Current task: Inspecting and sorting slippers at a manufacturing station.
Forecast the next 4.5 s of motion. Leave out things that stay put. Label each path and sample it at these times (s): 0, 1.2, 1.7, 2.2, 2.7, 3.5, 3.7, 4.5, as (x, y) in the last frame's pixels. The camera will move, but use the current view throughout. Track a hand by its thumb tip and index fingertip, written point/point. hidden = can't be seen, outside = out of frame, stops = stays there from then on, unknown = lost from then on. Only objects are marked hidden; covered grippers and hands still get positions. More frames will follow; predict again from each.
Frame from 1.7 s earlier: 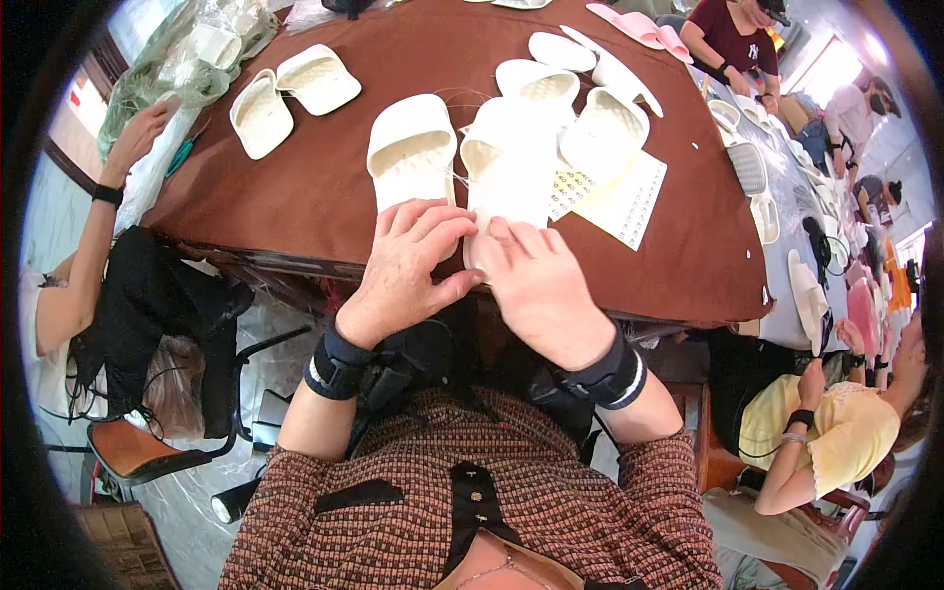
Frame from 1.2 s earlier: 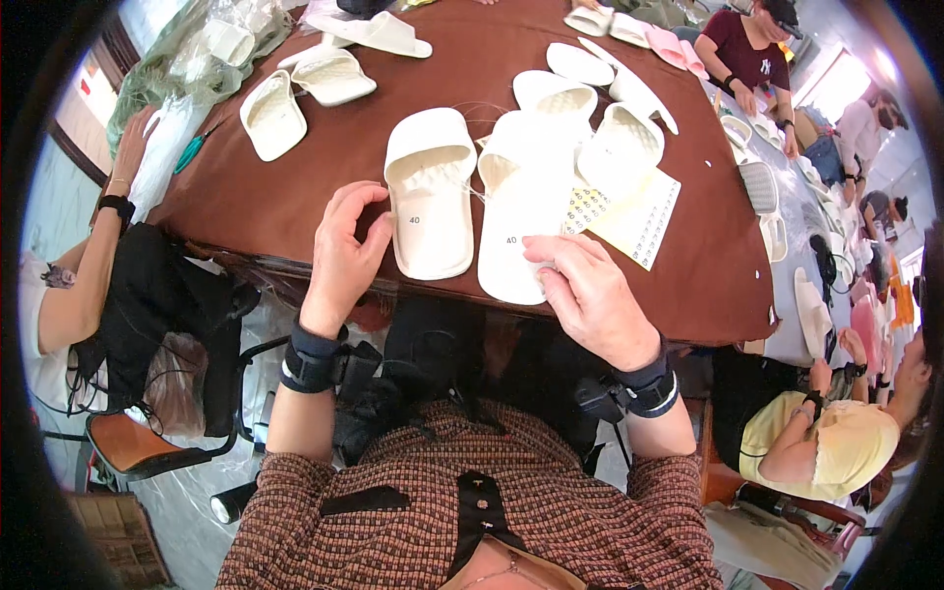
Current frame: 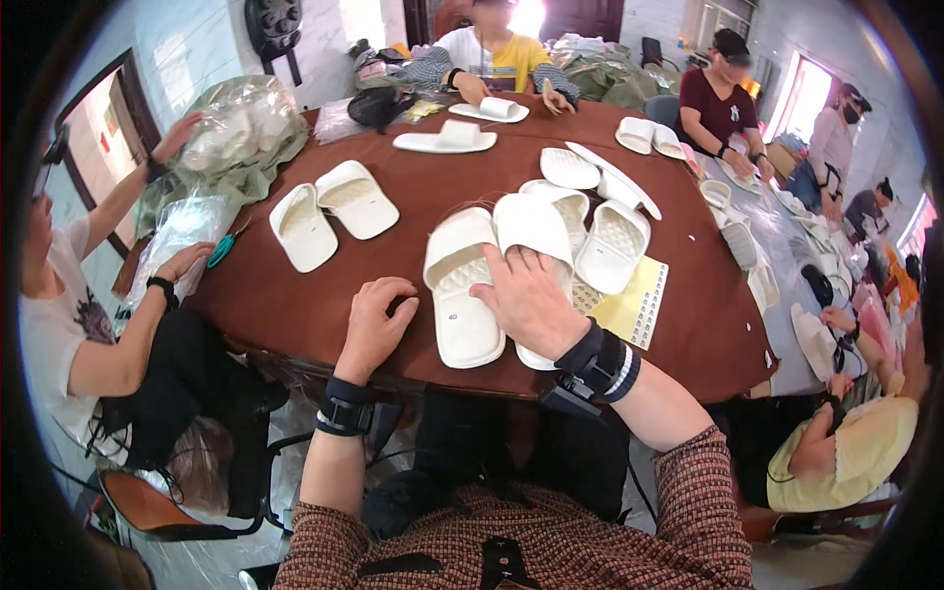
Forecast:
white slipper, size 40: (463, 288) (688, 216) stops
white slipper, size 40: (537, 273) (714, 197) stops
white slipper, size 45: (302, 227) (302, 227) (297, 222) (292, 219) (315, 222) (389, 266) (397, 256) (397, 256)
white slipper, size 45: (357, 199) (357, 199) (357, 199) (357, 199) (377, 195) (438, 187) (443, 187) (435, 187)
left hand: (411, 303)/(410, 294) (409, 306)/(407, 297) (343, 257)/(317, 243) (338, 238)/(315, 226) (342, 263)/(332, 235) (415, 258)/(406, 234) (455, 232)/(448, 209) (461, 223)/(456, 210)
right hand: (474, 292)/(490, 252) (663, 275)/(664, 257) (656, 315)/(656, 288) (633, 335)/(631, 293) (620, 346)/(616, 308) (613, 359)/(607, 325) (603, 361)/(598, 328) (598, 369)/(596, 341)

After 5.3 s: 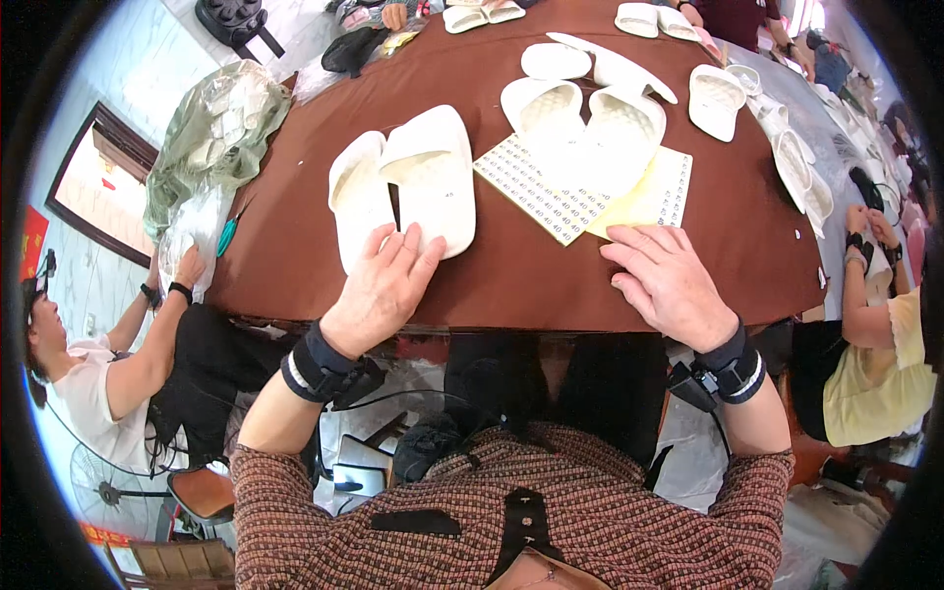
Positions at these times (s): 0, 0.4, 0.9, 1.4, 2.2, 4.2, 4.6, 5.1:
white slipper, size 45: (361, 199) (366, 207) (380, 205) (403, 214) stops
white slipper, size 45: (434, 180) (434, 189) (454, 185) (482, 188) stops
left hand: (409, 272)/(434, 237) (356, 231)/(345, 203) (370, 231)/(366, 210) (389, 238)/(386, 220) stops
right hand: (620, 285)/(611, 253) (622, 288)/(613, 257) (585, 257)/(569, 226) (523, 183)/(506, 174) (522, 190)/(501, 172) (481, 201)/(469, 194) (486, 199)/(470, 194) (489, 204)/(469, 201)

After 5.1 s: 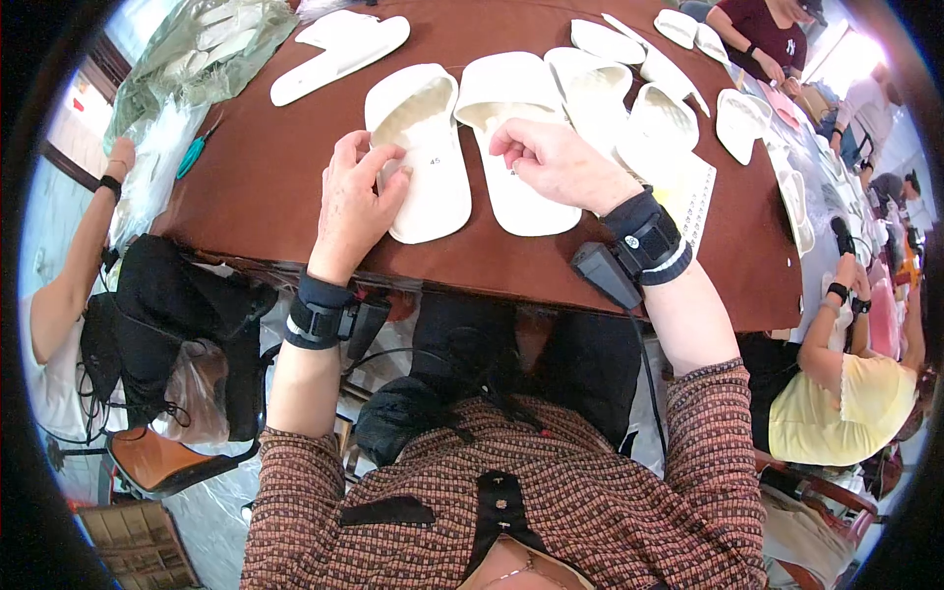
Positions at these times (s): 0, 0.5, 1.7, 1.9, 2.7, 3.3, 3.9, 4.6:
white slipper, size 45: (420, 153) (423, 152) (433, 191) (436, 191) (434, 196) (428, 175) (439, 185) (443, 183)
white slipper, size 45: (519, 145) (520, 146) (549, 209) (549, 208) (545, 211) (544, 187) (551, 186) (553, 191)
left hand: (396, 173)/(396, 152) (417, 188)/(418, 153) (477, 307)/(485, 271) (509, 317)/(525, 272) (512, 319)/(527, 275) (510, 310)/(528, 265) (538, 302)/(543, 262) (542, 297)/(545, 268)
right hand: (518, 160)/(497, 152) (521, 154)/(498, 139) (594, 231)/(570, 205) (575, 270)/(557, 250) (576, 282)/(559, 253) (583, 275)/(553, 247) (588, 276)/(567, 257) (601, 272)/(578, 257)

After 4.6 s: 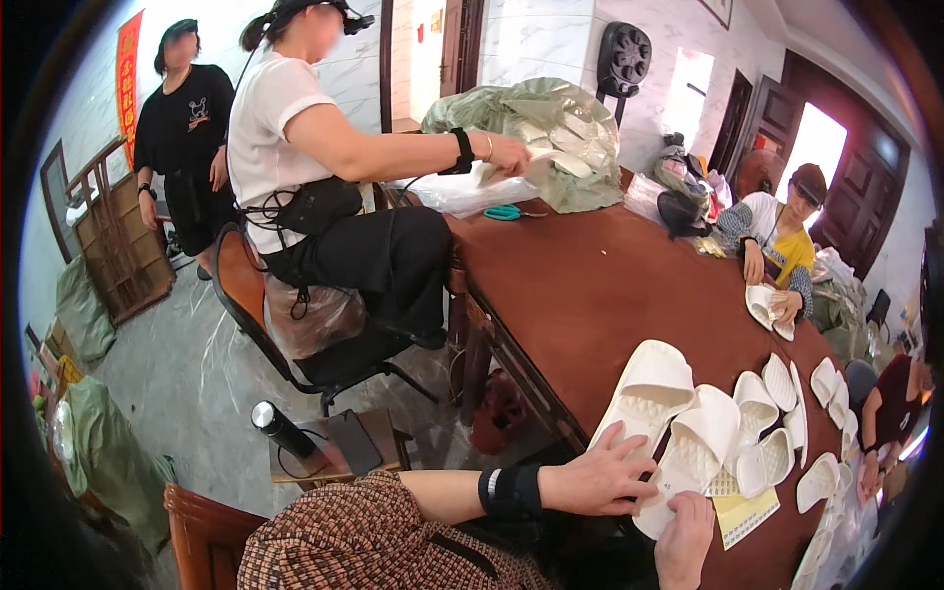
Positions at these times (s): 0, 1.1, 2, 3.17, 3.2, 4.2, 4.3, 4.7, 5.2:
white slipper, size 45: (645, 406) (645, 405) (645, 402) (643, 401) (644, 401) (640, 414) (640, 414) (636, 415) (636, 426)
left hand: (633, 509)/(651, 493) (637, 512)/(651, 495) (637, 510)/(648, 497) (631, 512)/(651, 493) (631, 512)/(651, 493) (592, 420)/(601, 410) (575, 408)/(573, 408) (590, 443)/(584, 457) (603, 465)/(606, 472)
right hand: (678, 516)/(675, 499) (679, 508)/(675, 494) (680, 513)/(674, 497) (636, 548)/(668, 508) (636, 548)/(668, 509) (642, 546)/(667, 508) (641, 542)/(665, 504) (637, 539)/(662, 501) (660, 533)/(675, 501)

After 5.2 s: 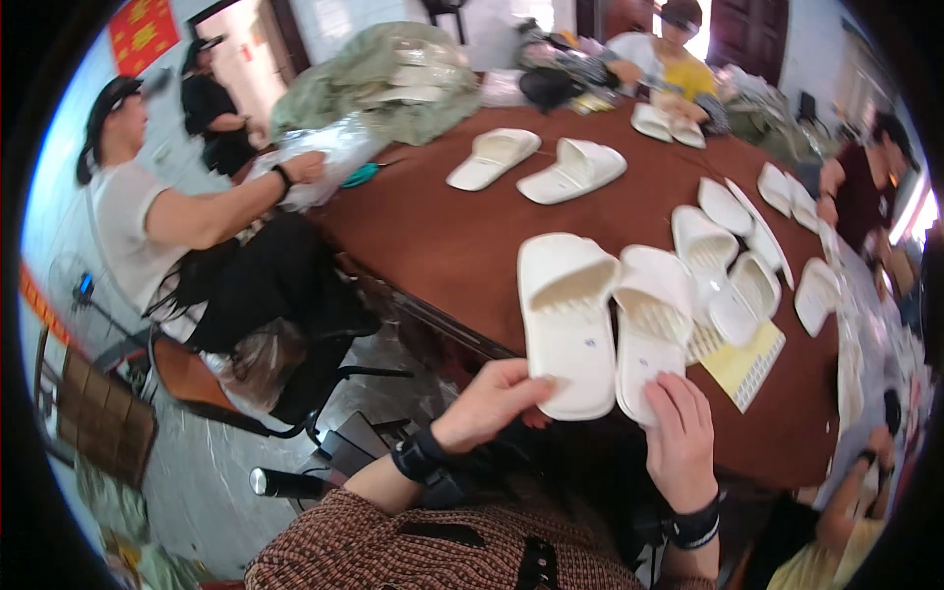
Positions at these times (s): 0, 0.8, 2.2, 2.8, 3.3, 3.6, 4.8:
white slipper, size 45: (568, 324) (560, 316) (844, 323) (839, 347) stops
white slipper, size 45: (653, 327) (644, 306) (868, 346) hidden hidden hidden hidden
left hand: (552, 381)/(564, 384) (558, 400)/(565, 415) (541, 375)/(537, 369) (545, 376)/(545, 368) (552, 342)/(554, 336) (553, 239)/(549, 235) (550, 207)/(531, 184)
right hand: (656, 424)/(652, 388) (633, 396)/(612, 360) (837, 362)/(851, 335) (786, 393)/(796, 373) (786, 393)/(792, 379) unknown

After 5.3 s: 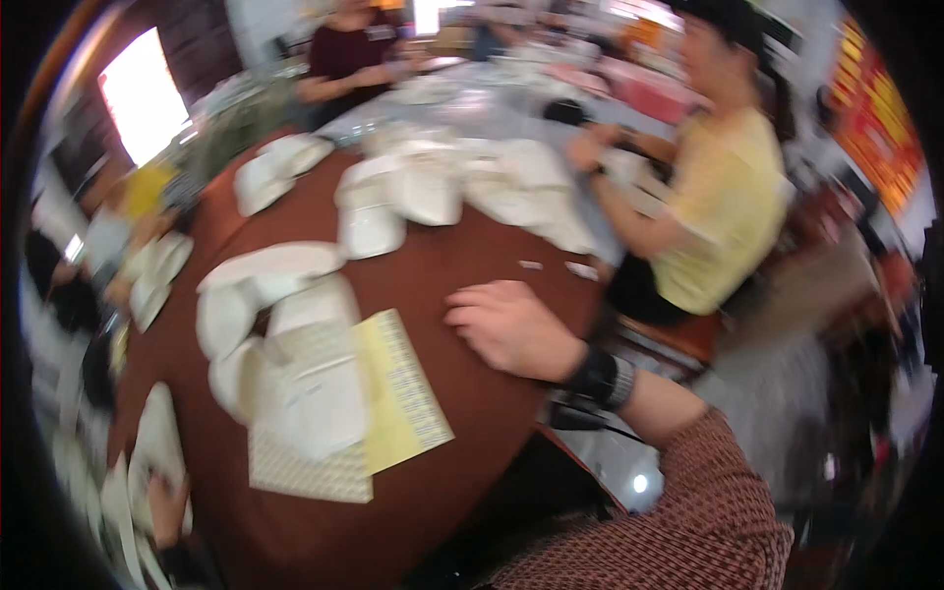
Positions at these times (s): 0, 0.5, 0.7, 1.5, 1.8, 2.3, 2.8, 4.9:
white slipper, size 36: (121, 516) (125, 518) (127, 518) (135, 521) (161, 515) outside outside outside
white slipper, size 36: (159, 450) (162, 453) (163, 455) (167, 461) (205, 472) (279, 519) (320, 533) (315, 546)
left hand: (183, 482)/(167, 482) (172, 342)/(191, 335) (188, 328)/(204, 322) (175, 477)/(163, 459) (213, 496)/(191, 472) (297, 539)/(260, 511) (335, 548)/(294, 524) outside/(267, 581)
right hand: (468, 336)/(457, 322) (443, 322)/(438, 317) (438, 323)/(434, 318) (469, 321)/(460, 314) (478, 325)/(468, 318) (470, 317)/(462, 311) (464, 314)/(456, 308) (297, 510)/(264, 477)

